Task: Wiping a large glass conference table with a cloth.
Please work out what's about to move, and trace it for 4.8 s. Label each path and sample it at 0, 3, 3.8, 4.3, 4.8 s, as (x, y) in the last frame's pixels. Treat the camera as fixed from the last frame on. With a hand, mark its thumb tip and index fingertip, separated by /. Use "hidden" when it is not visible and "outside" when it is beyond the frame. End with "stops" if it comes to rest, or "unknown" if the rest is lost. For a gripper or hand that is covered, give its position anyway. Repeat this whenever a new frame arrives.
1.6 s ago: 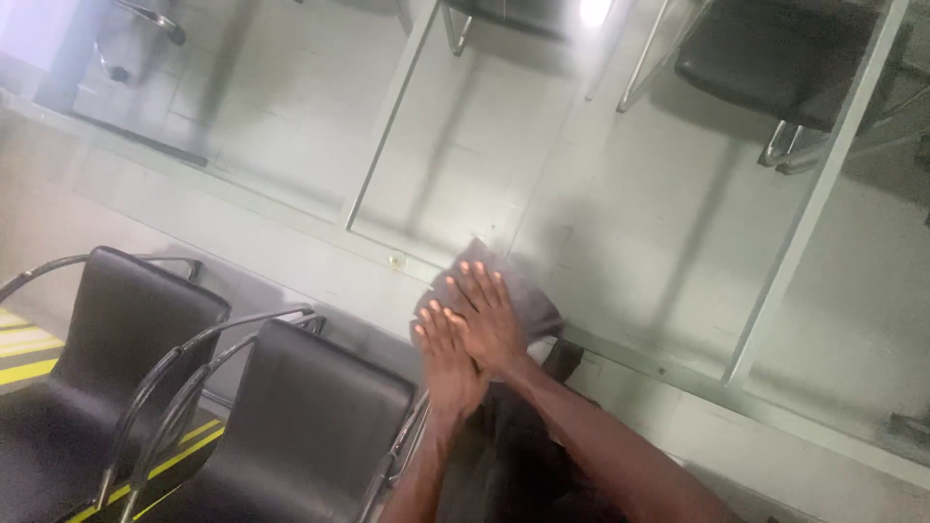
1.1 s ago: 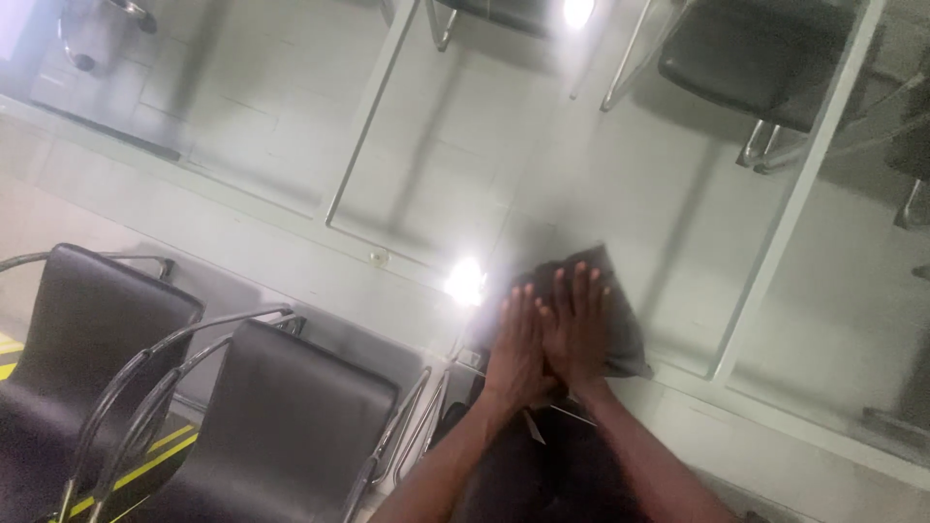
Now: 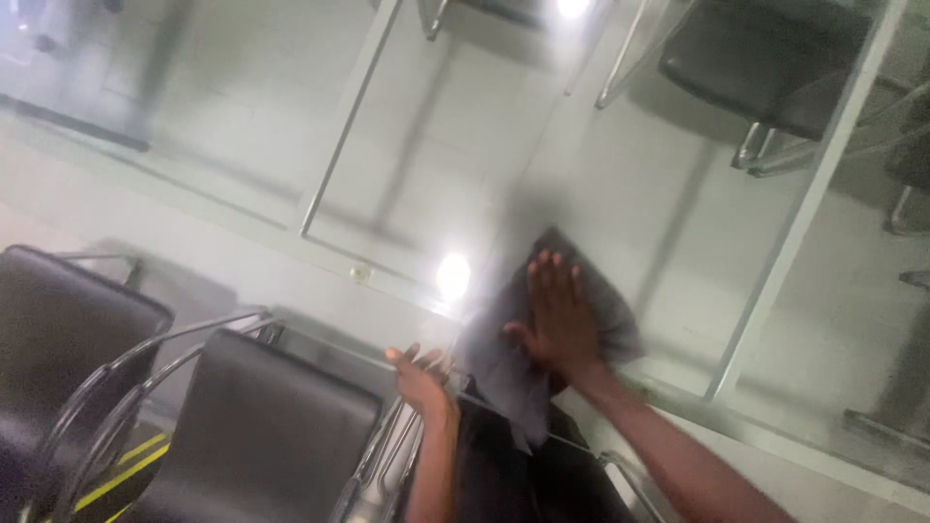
grey cleaning cloth: (543, 331) (895, 266) (827, 275) (581, 238) (834, 412)
left hand: (389, 353)/(419, 345) (357, 337)/(389, 316) (401, 397)/(430, 359) (401, 398)/(422, 354) (440, 435)/(442, 428)
right hand: (507, 322)/(538, 263) (879, 225)/outside (787, 223)/(856, 199) (515, 241)/(556, 179) (807, 382)/(843, 342)

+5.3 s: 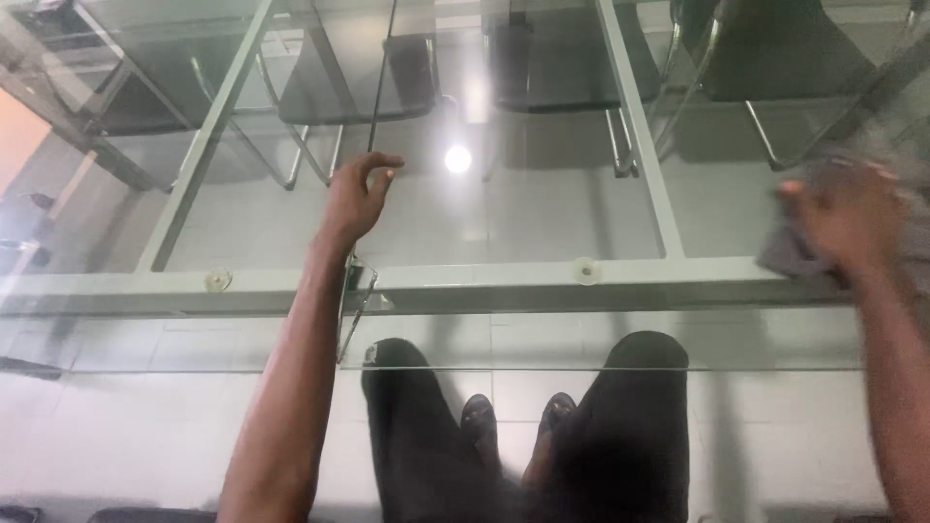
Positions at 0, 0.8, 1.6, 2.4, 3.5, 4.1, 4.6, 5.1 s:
grey cleaning cloth: (840, 221) (399, 274) (850, 291) (445, 254) (910, 289) (589, 198) (587, 312) (869, 289)
left hand: (392, 173)/(399, 163) (320, 123)/(371, 134) (350, 136)/(380, 148) (336, 133)/(374, 144) (361, 155)/(381, 164) (360, 153)/(373, 158) stops
right hand: (788, 194)/(828, 199) (323, 317)/(340, 230) (809, 254)/(855, 229) (364, 281)/(388, 197) (856, 239)/(924, 211) (520, 201)/(560, 131) (516, 349)/(530, 270) (808, 237)/(880, 207)

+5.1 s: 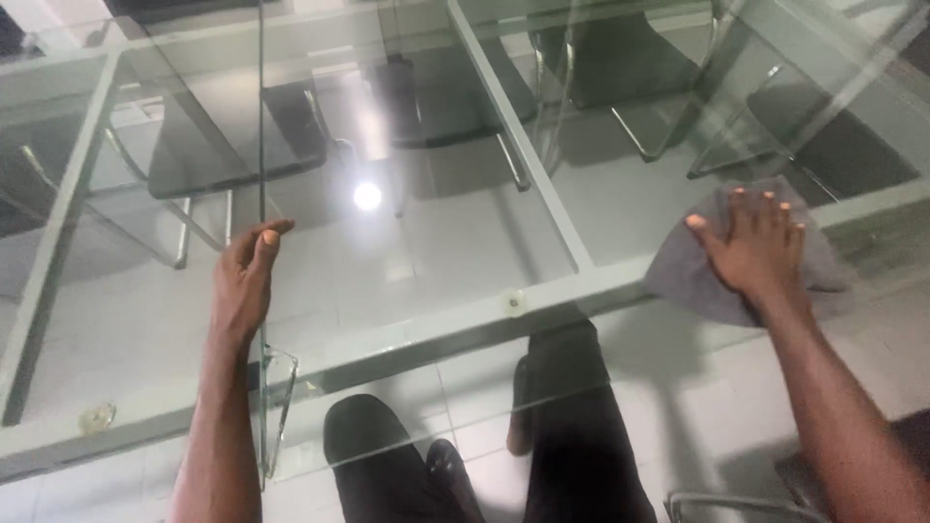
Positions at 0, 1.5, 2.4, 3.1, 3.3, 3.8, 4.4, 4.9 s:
grey cleaning cloth: (748, 257) (559, 321) (659, 145) (455, 169) (422, 223) (579, 313) (555, 142) (364, 156)
left hand: (269, 228)/(283, 222) (302, 251)/(277, 219) (323, 265)/(293, 233) (312, 261)/(284, 231) (299, 259)/(279, 232) (319, 274)/(278, 242) (334, 270)/(293, 234) (321, 259)/(282, 232)
right hand: (693, 223)/(740, 187) (509, 369)/(498, 293) (602, 115)/(647, 91) (401, 181)/(411, 125) (364, 242)/(364, 178) (535, 322)/(528, 252) (493, 125)/(527, 91) (293, 161)/(312, 114)

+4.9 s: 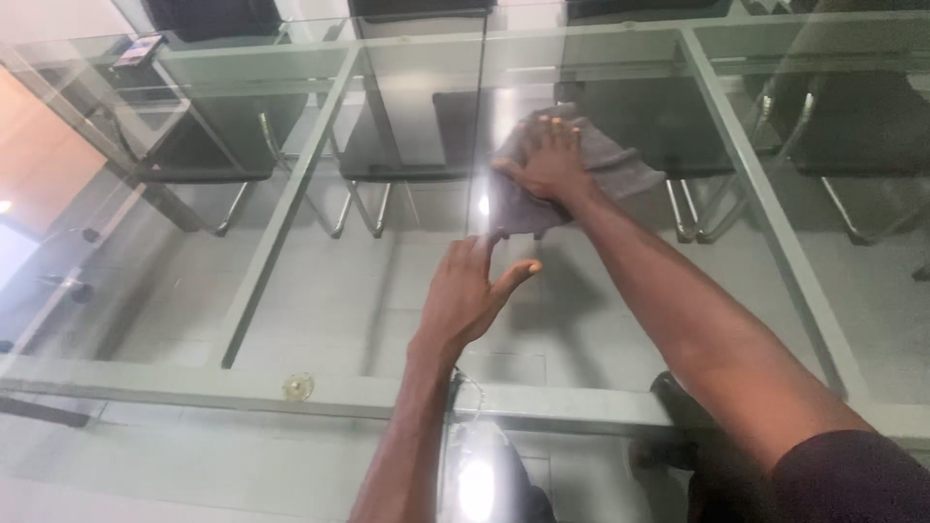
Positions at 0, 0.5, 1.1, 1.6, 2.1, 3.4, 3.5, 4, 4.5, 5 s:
grey cleaning cloth: (564, 171) (529, 196) (486, 399) (492, 430) (541, 300) (505, 421) (511, 433) (637, 450) (865, 453) outside
left hand: (538, 272)/(497, 232) (487, 217)/(468, 208) (367, 201)/(406, 190) (390, 207)/(426, 197) (402, 214)/(430, 207) (476, 241)/(458, 219) (473, 241)/(455, 218) (470, 245)/(454, 226) (470, 242)/(452, 225) (476, 246)/(462, 227)
right hand: (498, 162)/(525, 120) (460, 201)/(474, 156) (413, 414)/(428, 336) outside/(416, 404) (470, 292)/(484, 226) (415, 485)/(443, 370) (418, 516)/(447, 393) (566, 482)/(587, 376) (792, 434)/(832, 355) outside

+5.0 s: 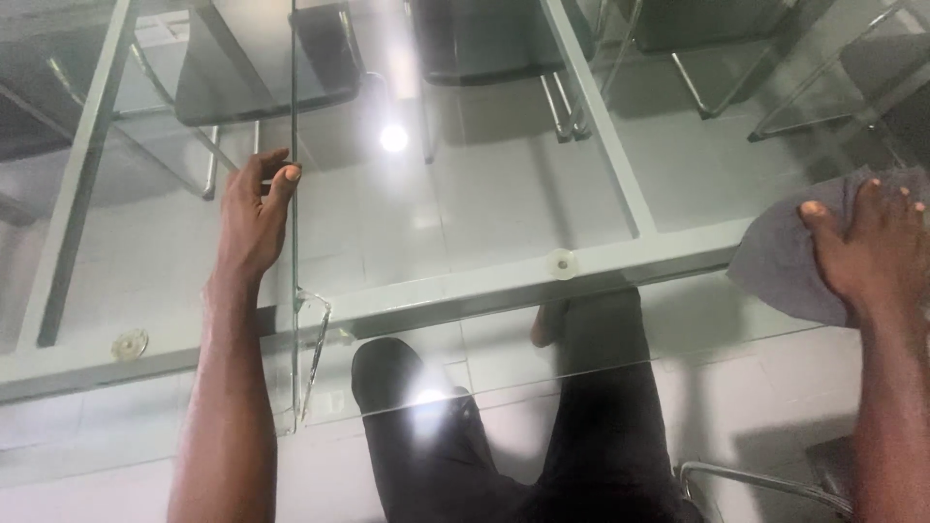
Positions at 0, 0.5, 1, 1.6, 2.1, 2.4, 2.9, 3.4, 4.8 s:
grey cleaning cloth: (836, 247) (649, 296) (451, 296) (517, 137) (670, 139) (688, 208) (551, 267) (537, 173) (853, 271)
left hand: (294, 167)/(284, 153) (303, 166)/(286, 152) (303, 172)/(286, 157) (294, 177)/(284, 160) (300, 173)/(290, 161) (298, 173)/(285, 164) (301, 178)/(288, 165) (292, 186)/(288, 173) (295, 187)/(284, 181)
right hand: (810, 212)/(882, 185) (568, 296)/(619, 220) (385, 337)/(371, 246) (466, 126)/(481, 74) (631, 114)/(671, 76) (635, 196)/(670, 142) (472, 295)/(482, 207) (489, 160)/(498, 103) (819, 226)/(894, 204)

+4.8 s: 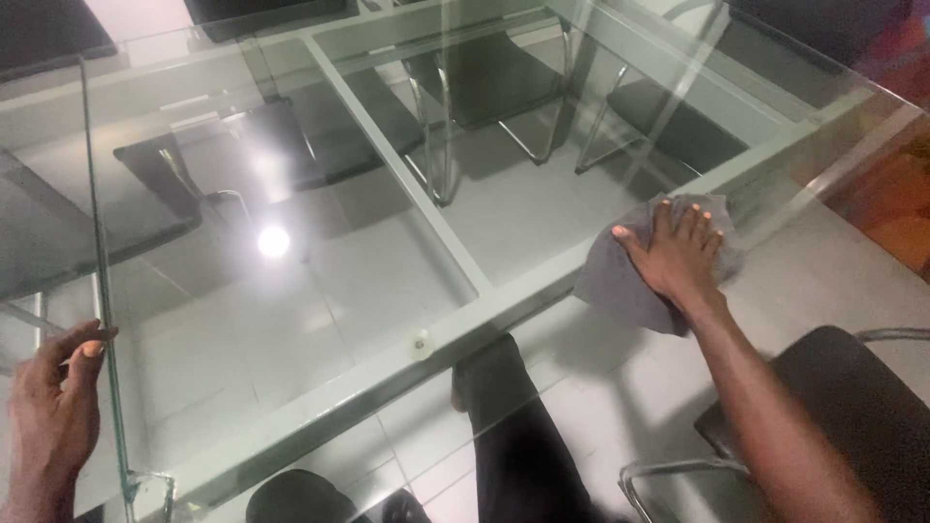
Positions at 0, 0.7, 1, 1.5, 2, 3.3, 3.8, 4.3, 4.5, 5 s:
grey cleaning cloth: (657, 261) (604, 173) (563, 138) (468, 140) (356, 184) (276, 217) (414, 151) (468, 151) (445, 163) (477, 143)
left hand: (98, 340)/(90, 334) (120, 352)/(107, 341) (128, 350)/(113, 337) (129, 353)/(114, 338) (132, 347)/(113, 331) (134, 351)/(114, 331) (128, 358)/(111, 342) (136, 357)/(112, 338) (136, 357)/(112, 338) (123, 371)/(99, 361)
right hand: (620, 234)/(666, 202) (544, 153)/(582, 120) (502, 125)/(535, 89) (402, 131)/(443, 93) (272, 191)/(311, 138) (227, 201)/(241, 182) (399, 118)/(413, 99) (419, 132)/(444, 109) (383, 164)/(392, 128) (435, 125)/(451, 96)

